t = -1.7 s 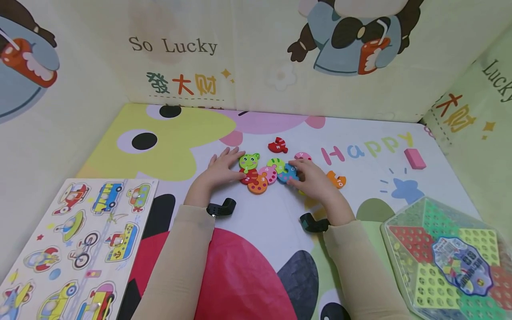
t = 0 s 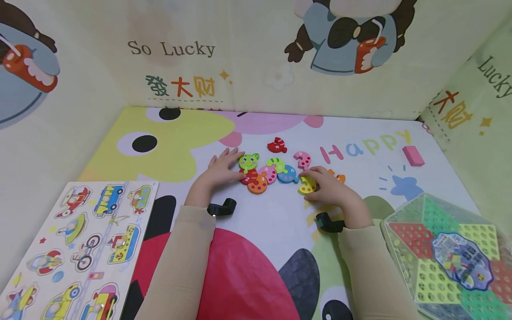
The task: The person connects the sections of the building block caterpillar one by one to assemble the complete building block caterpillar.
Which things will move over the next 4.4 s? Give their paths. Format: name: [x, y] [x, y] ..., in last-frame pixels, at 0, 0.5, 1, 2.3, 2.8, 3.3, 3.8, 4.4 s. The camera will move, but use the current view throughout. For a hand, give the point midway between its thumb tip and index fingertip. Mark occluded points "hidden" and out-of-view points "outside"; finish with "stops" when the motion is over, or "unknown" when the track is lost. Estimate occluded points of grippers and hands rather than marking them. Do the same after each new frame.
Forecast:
yellow caterpillar segment: [307, 185] [301, 180] [298, 180] stops
right hand: [303, 187] [297, 180] [296, 180] [301, 180] [301, 182] [312, 167] [282, 140] [277, 142]

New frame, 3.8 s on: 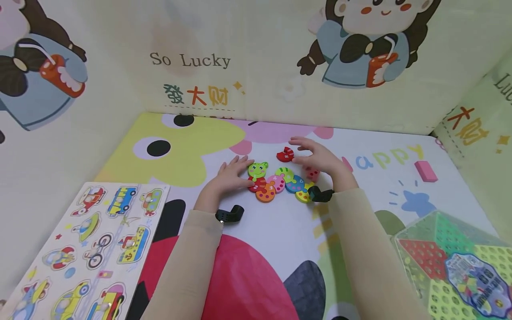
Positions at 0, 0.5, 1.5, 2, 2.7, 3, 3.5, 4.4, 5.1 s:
red caterpillar segment: [286, 156] [285, 156] [287, 155] [292, 160] [310, 168] [313, 169] [319, 172] [323, 182] [319, 183]
right hand: [292, 150] [286, 152] [285, 156] [290, 159] [311, 163] [314, 165] [318, 168] [322, 182] [318, 180]

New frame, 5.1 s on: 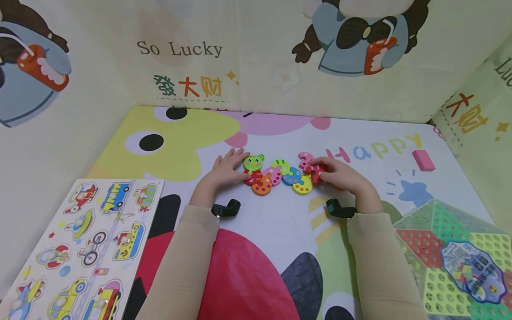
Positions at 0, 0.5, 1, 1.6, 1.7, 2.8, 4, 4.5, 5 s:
pink caterpillar segment: [306, 161] [306, 161] [306, 161] [306, 161] [306, 161] [303, 156] [304, 150] [331, 167] [324, 168]
right hand: [315, 172] [312, 173] [310, 172] [312, 176] [312, 177] [301, 155] [300, 151] [326, 164] [322, 168]

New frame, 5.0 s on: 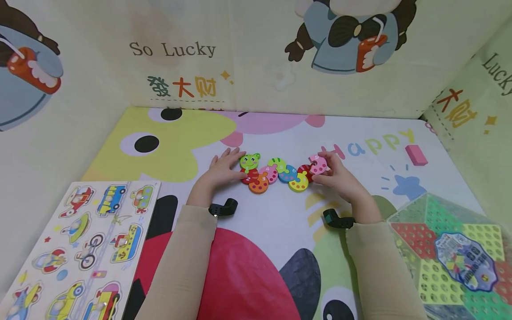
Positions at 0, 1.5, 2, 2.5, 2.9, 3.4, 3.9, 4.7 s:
right hand: [317, 165] [315, 162] [315, 164] [315, 164] [314, 164] [316, 164] [325, 156] [333, 178]

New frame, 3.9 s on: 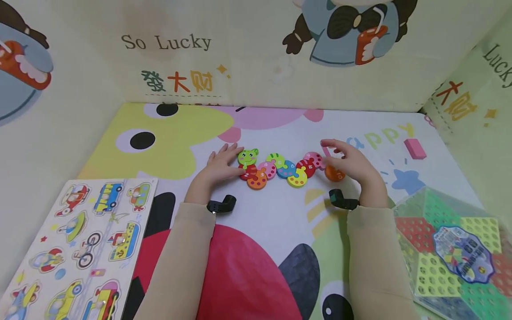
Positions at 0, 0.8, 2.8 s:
orange caterpillar tail segment: [334, 173] [336, 170] [326, 167]
right hand: [324, 151] [332, 173] [325, 166]

